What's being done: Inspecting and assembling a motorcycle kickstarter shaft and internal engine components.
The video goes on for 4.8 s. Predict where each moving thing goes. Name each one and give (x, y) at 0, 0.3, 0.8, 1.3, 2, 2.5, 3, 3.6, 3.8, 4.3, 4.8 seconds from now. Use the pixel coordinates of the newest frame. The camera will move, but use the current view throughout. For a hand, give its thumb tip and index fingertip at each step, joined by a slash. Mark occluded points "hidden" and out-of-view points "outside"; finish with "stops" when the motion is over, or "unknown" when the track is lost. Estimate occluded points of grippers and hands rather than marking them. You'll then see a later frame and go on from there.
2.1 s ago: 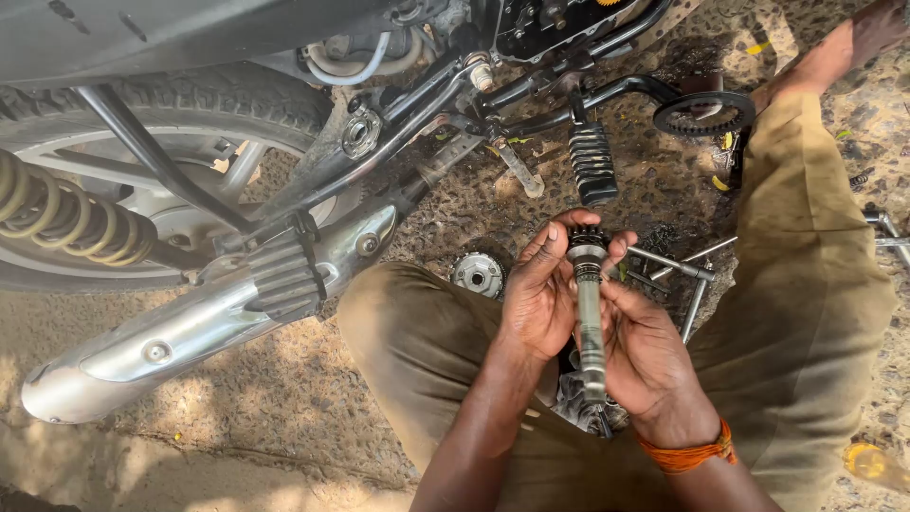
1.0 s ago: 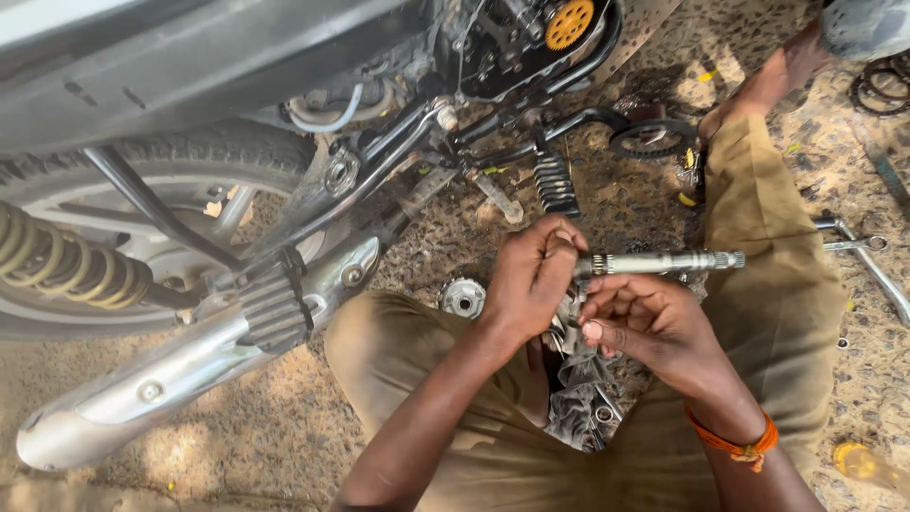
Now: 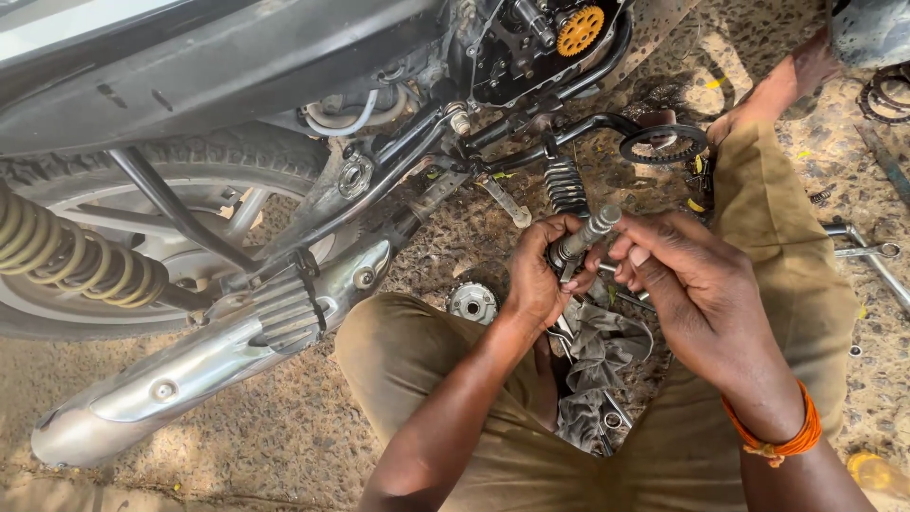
left hand: (552, 223)/(584, 237) (528, 219)/(567, 212) (513, 198)/(528, 187) (521, 158)/(538, 143) (528, 128)/(497, 106) (507, 120)/(522, 115) (507, 123)/(530, 126) (502, 112)/(521, 120) (497, 118)/(520, 124) (503, 104)/(532, 112) (511, 125)/(528, 136)
right hand: (632, 256)/(612, 223) (612, 274)/(597, 230) (625, 275)/(617, 233) (644, 242)/(634, 212) (546, 157)/(542, 124) (524, 145)/(527, 128) (532, 142)/(528, 134) (532, 132)/(534, 122) (521, 137)/(529, 114) (535, 124)/(545, 127) (538, 125)/(551, 133)

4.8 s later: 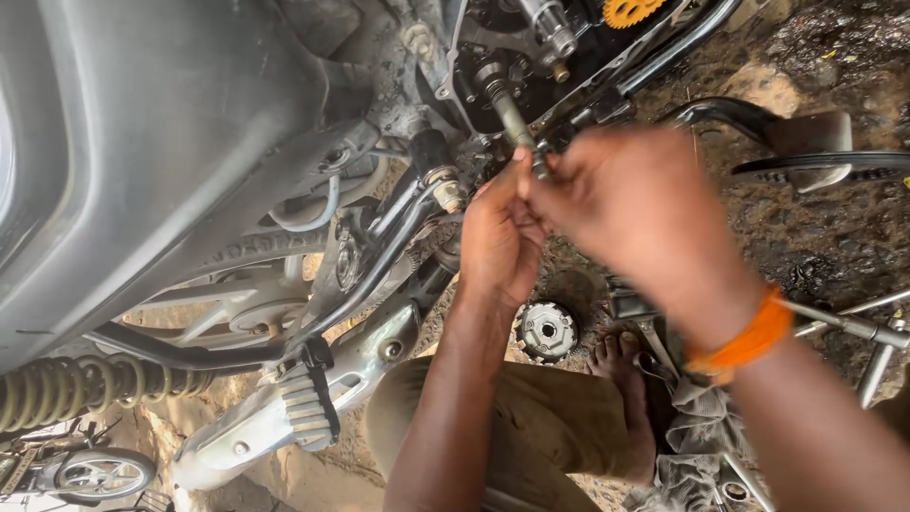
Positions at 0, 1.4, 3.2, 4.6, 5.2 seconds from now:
left hand: (515, 153)/(544, 163) (525, 159)/(572, 169) (521, 144)/(562, 159) (519, 150)/(570, 151) (513, 145)/(559, 159)
right hand: (527, 184)/(555, 187) (546, 188)/(563, 182) (589, 61)/(579, 88) (549, 182)/(568, 198) (542, 179)/(561, 205)

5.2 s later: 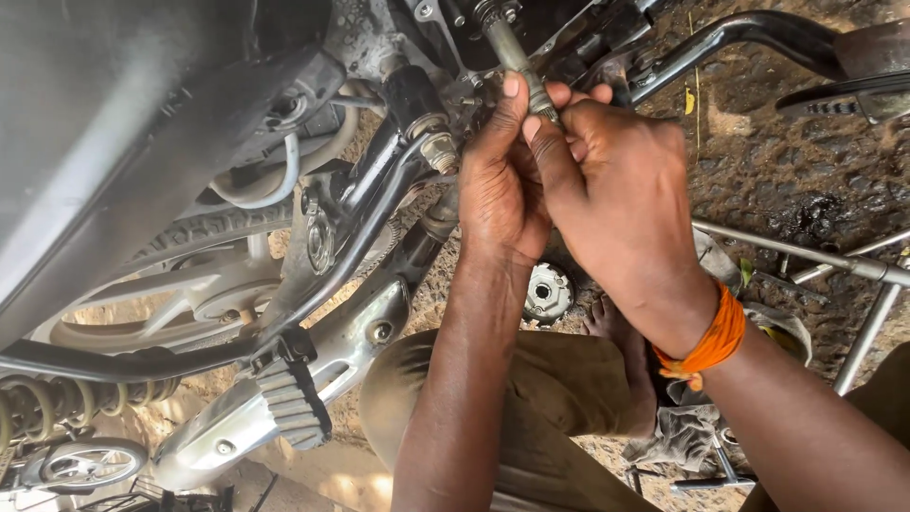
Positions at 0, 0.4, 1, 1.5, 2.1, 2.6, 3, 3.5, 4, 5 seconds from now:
left hand: (505, 85)/(561, 100) (506, 82)/(550, 106) (502, 91)/(573, 80) (509, 101)/(559, 88) (619, 186)/(640, 147) (489, 118)/(567, 139) (518, 70)/(565, 53) (506, 8)/outside (506, 38)/(575, 23) outside
right hand: (541, 125)/(565, 156) (529, 123)/(543, 168) (534, 125)/(525, 175) (539, 115)/(523, 159) (629, 225)/(624, 247) (564, 284)/(568, 291) (577, 187)/(604, 155) (572, 108)/(593, 107) (566, 95)/(594, 66) (557, 85)/(579, 69)

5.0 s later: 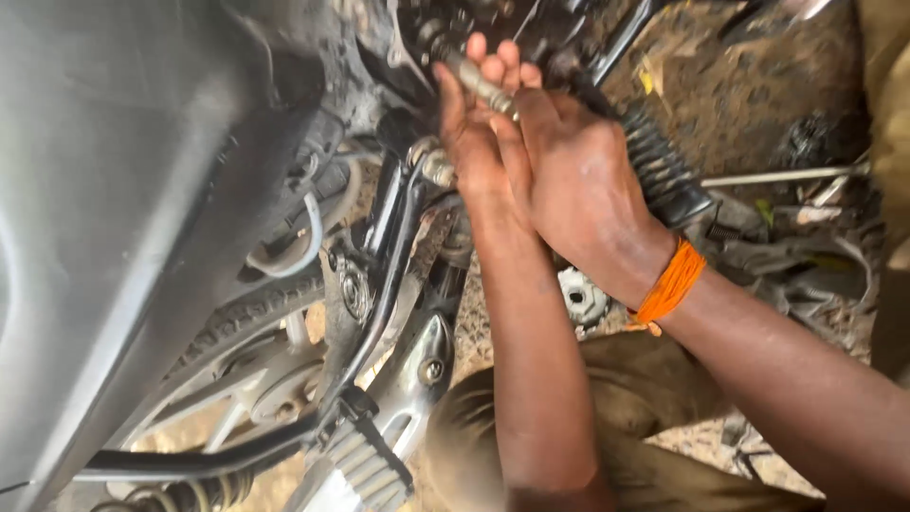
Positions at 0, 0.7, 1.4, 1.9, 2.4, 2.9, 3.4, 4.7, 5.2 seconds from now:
left hand: (433, 67)/(474, 46) (496, 116)/(512, 89) (498, 98)/(511, 98) (497, 98)/(498, 109) (497, 102)/(505, 95) (494, 103)/(512, 74) (491, 106)/(509, 75) (468, 114)/(474, 80) (479, 89)/(492, 82)
right hand: (510, 120)/(522, 103) (514, 126)/(534, 124) (523, 130)/(535, 143) (526, 139)/(540, 111) (528, 118)/(538, 143) (526, 142)/(540, 106) (513, 135)/(536, 117) (541, 136)/(543, 127) (769, 219)/(778, 222)

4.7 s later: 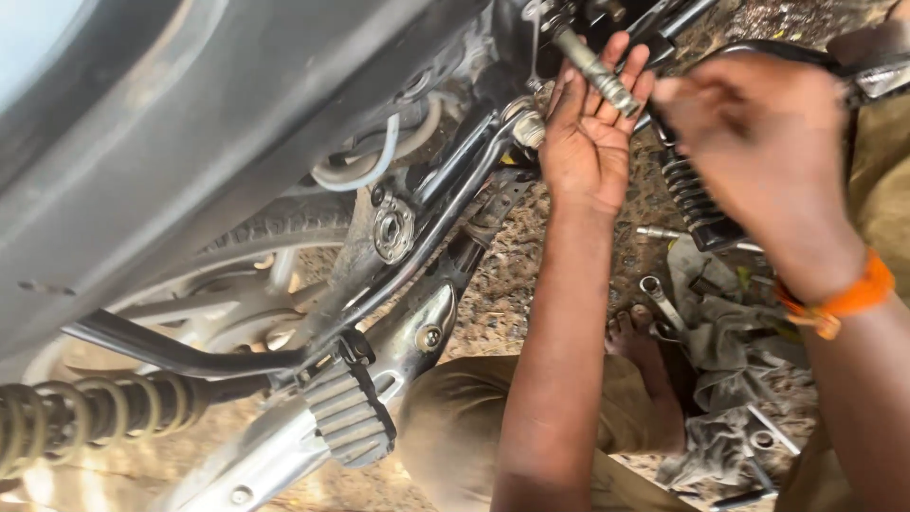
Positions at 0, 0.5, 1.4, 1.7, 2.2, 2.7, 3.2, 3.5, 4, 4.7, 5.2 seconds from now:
metal coil spring: (707, 289) (707, 289) hidden hidden hidden (728, 293) (760, 273) (795, 274) (843, 243) (745, 96) (742, 116)
left hand: (572, 71)/(584, 40) (593, 47)/(599, 48) (593, 49)/(604, 58) (582, 89)/(575, 63) (593, 79)/(595, 62) (619, 33)/(623, 30) (590, 32)/(601, 11) (587, 26)/(615, 22) (605, 15)/(620, 48) (635, 30)/(646, 24) (604, 50)/(619, 59)
right hand: (672, 98)/(673, 91) (846, 240)/(845, 248) (767, 333)/(778, 327) (733, 340)/(741, 325) (730, 321)/(736, 319) (717, 299)/(739, 276) (743, 287)/(760, 276) (789, 295)/(798, 261) (894, 271)/(839, 235) (858, 85)/(869, 40) (868, 93)/(887, 55)

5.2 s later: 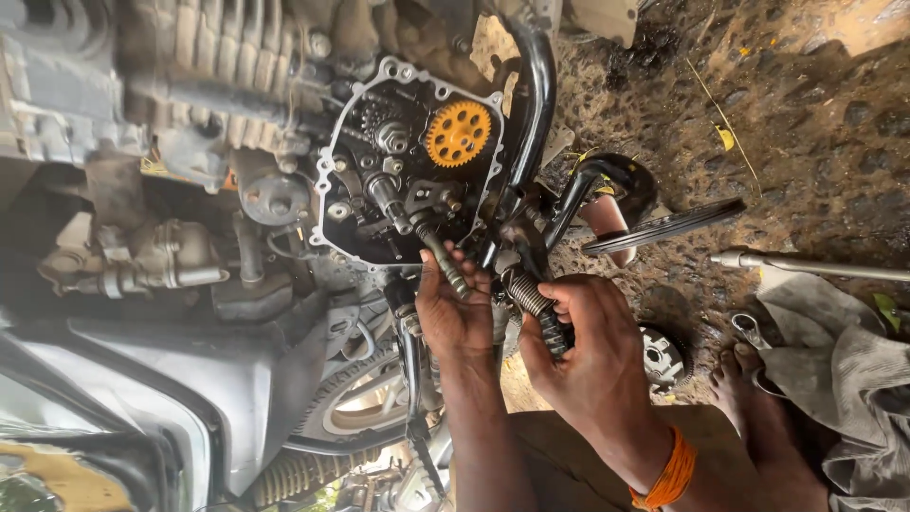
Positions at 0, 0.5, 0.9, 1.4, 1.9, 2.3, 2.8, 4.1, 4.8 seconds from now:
metal coil spring: (528, 293) (558, 294) (555, 301) (480, 290) (477, 261) (473, 269) (469, 274) (440, 233) (440, 233)
left hand: (420, 257)/(444, 251) (431, 263)/(453, 257) (425, 256)/(444, 246) (425, 255)/(451, 254) (457, 259)/(483, 251) (452, 274)/(481, 255) (449, 280)/(470, 271) (427, 259)/(441, 264) (413, 262)/(427, 272)
right hand: (529, 322)/(548, 289) (550, 316)/(578, 288) (549, 320)/(579, 293) (489, 315)/(499, 281) (481, 311)/(506, 256) (487, 333)/(501, 268) (481, 353)/(508, 286) (482, 351)/(480, 319) (471, 346)/(473, 313)

